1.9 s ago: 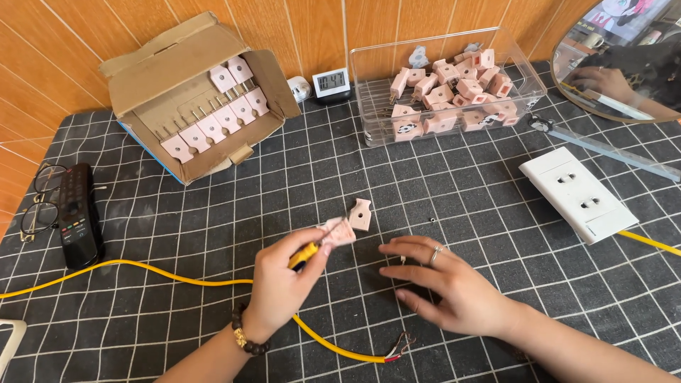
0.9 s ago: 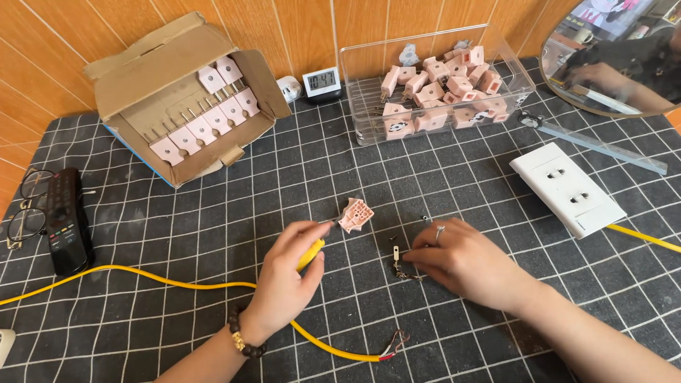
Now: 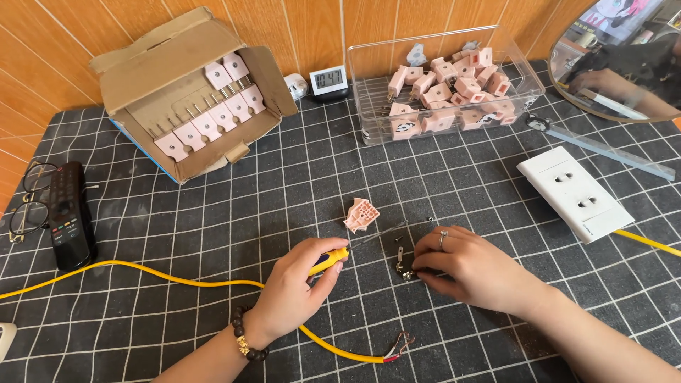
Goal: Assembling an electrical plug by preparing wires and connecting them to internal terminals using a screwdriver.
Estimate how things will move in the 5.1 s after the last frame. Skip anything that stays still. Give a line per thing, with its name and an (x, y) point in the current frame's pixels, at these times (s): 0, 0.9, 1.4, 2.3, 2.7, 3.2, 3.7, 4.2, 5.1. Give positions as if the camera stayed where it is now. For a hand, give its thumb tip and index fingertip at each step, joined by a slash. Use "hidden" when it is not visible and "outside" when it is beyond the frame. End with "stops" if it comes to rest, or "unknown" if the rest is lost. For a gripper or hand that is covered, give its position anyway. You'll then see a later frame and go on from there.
metal plug prong: (410, 274) (419, 243) (428, 239) (419, 243) (427, 240) (426, 237) (427, 236) (412, 241) (423, 249)
left hand: (340, 266)/(346, 245) (346, 277)/(352, 258) (340, 267)/(349, 253) (337, 264)/(345, 252) (338, 261)/(350, 244) (335, 253)/(349, 243) (348, 267)/(349, 243) (337, 262)/(339, 241) (333, 262)/(337, 241)
right hand: (419, 277)/(417, 269) (421, 250)/(408, 244) (429, 247)/(417, 239) (419, 249)/(412, 243) (427, 247)/(419, 237) (428, 244)/(420, 234) (428, 242)/(419, 232) (426, 255)/(414, 246) (415, 311)/(402, 311)

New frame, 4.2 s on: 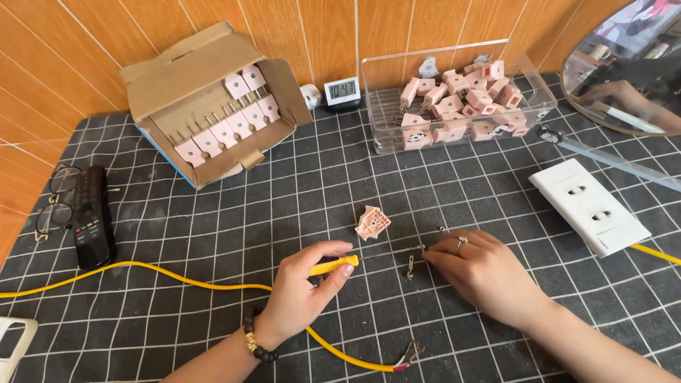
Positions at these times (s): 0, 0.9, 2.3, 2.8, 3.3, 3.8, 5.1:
yellow-handled screwdriver: (346, 262) (343, 262) (359, 273) (355, 273) (357, 275) (352, 276) (346, 268)
metal plug prong: (424, 250) (435, 259) hidden hidden hidden hidden hidden
metal plug prong: (411, 267) hidden (439, 251) (433, 260) (434, 255) (434, 253) (438, 246)
left hand: (350, 269)/(351, 248) (346, 269)/(349, 249) (355, 279)/(360, 269) (348, 278)/(357, 263) (349, 274)/(361, 266) (352, 280)/(363, 270) outside/(374, 356)
right hand: (437, 265)/(426, 256) (426, 321)/(413, 320) (443, 258)/(433, 252) (434, 271)/(427, 263) (436, 263)/(430, 258) (435, 260)/(430, 256) (444, 251)/(435, 243)

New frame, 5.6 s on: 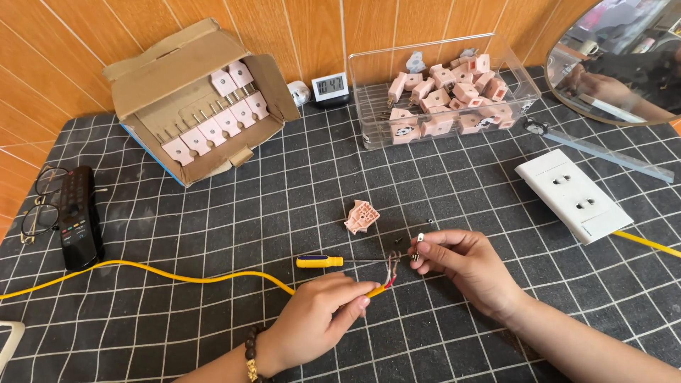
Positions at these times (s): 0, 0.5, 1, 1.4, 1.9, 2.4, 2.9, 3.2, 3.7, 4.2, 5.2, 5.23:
yellow-handled screwdriver: (332, 262) (332, 262) (332, 262) (332, 254) (333, 244) (331, 264) (338, 270) (337, 271) (339, 274) (343, 273) (337, 300) (338, 300)
metal plug prong: (418, 246) (409, 266) (411, 272) (410, 271) (416, 251) (415, 254) (416, 257) (416, 256) (415, 255) (417, 252) (402, 233) (402, 234)
left hand: (368, 301)/(379, 289) (372, 304)/(382, 291) (371, 308)/(383, 297) (360, 300)/(364, 286) (317, 248)/(328, 238) (325, 262)/(323, 258) (329, 274)/(344, 268) (327, 281)/(344, 290) (332, 281)/(339, 261) (339, 282)/(346, 262) (357, 287)/(356, 286) (357, 288)/(356, 286)
right hand: (423, 250)/(413, 243) (413, 270)/(405, 271) (412, 279)/(405, 275) (412, 277)/(405, 273) (419, 255)/(421, 255) (417, 258)/(418, 258) (416, 263)/(418, 261) (417, 260)/(418, 260) (417, 260)/(416, 259) (417, 255)/(418, 257) (423, 249)/(411, 242) (421, 251)/(409, 242)

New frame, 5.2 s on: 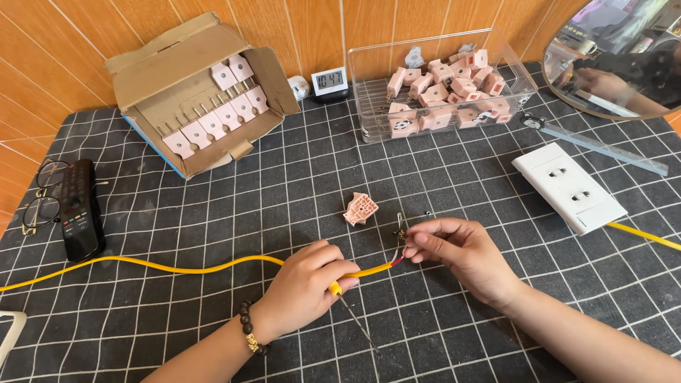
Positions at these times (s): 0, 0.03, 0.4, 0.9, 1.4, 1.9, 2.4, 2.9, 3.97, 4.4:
yellow-handled screwdriver: (336, 289) (336, 290) (332, 284) (330, 283) (334, 288) (335, 288) (333, 296) (332, 296) (327, 292) (322, 290)
right hand: (420, 240)/(408, 233) (418, 241)/(407, 233) (415, 245)/(407, 241) (418, 240)/(410, 237) (404, 262)/(406, 241) (409, 253)/(412, 244) (416, 257)/(409, 241) (417, 251)/(407, 253) (427, 250)/(422, 259) (428, 263)/(430, 272)

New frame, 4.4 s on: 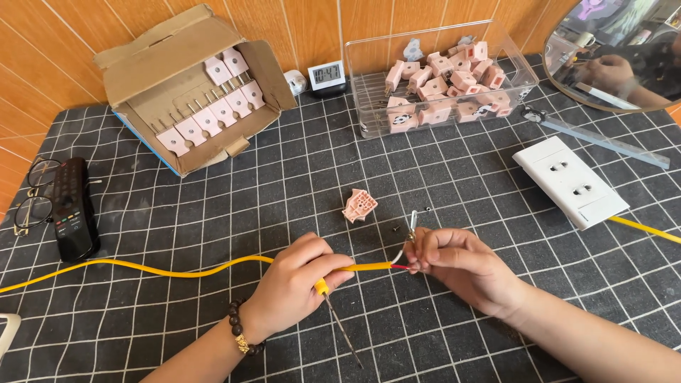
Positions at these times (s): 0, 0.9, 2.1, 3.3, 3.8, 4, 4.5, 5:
yellow-handled screwdriver: (321, 287) (322, 286) (330, 290) (322, 276) (334, 256) (335, 257) (341, 262) (344, 264)
metal plug prong: (413, 224) (397, 214) (400, 222) stops
left hand: (351, 272)/(351, 267) (352, 275)/(350, 266) (356, 281)/(353, 274) (351, 288)/(343, 249) (332, 265)/(336, 248) (332, 264)/(336, 250) (337, 273)/(340, 246) (348, 278)/(348, 262)
right hand: (429, 258)/(431, 268) (417, 246)/(414, 236) (427, 230)/(412, 230) (421, 241)/(415, 232) (421, 241)/(409, 230) stops

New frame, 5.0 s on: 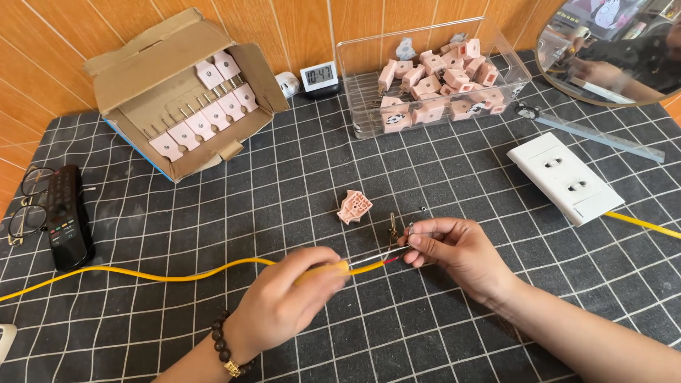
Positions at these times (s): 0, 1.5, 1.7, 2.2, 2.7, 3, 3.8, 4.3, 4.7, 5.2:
yellow-handled screwdriver: (336, 268) (291, 229) stops
pink ribbed plug housing half: (354, 206) (354, 206) (354, 206) (354, 206) (372, 240) (381, 248) (397, 234) stops
yellow electrical cable: (181, 279) (178, 280) (178, 282) (179, 284) (179, 285) (178, 284) (178, 297) (177, 301) (176, 302) (174, 308)
metal plug prong: (410, 235) (411, 239) (402, 225) (330, 189) (335, 193) (348, 199) (393, 221) (397, 225) (404, 227) (408, 222)
metal plug prong: (393, 226) (392, 224) (387, 215) (326, 197) (331, 198) (346, 208) (387, 214) (390, 219) (391, 223) (393, 217)
left hand: (341, 282)/(341, 266) (356, 288)/(353, 269) (350, 279)/(351, 270) (342, 262)/(342, 261) (344, 265)/(347, 263) (345, 270)/(348, 261) (347, 278)/(366, 259) stops
right hand: (413, 241)/(404, 235) (414, 241)/(406, 239) (418, 236)/(408, 224) (364, 301)/(347, 234) (371, 262)/(378, 218) (380, 259)/(379, 246) (393, 247)/(377, 228) (393, 247)/(380, 228) (393, 240)/(385, 246) (401, 230)/(382, 232)

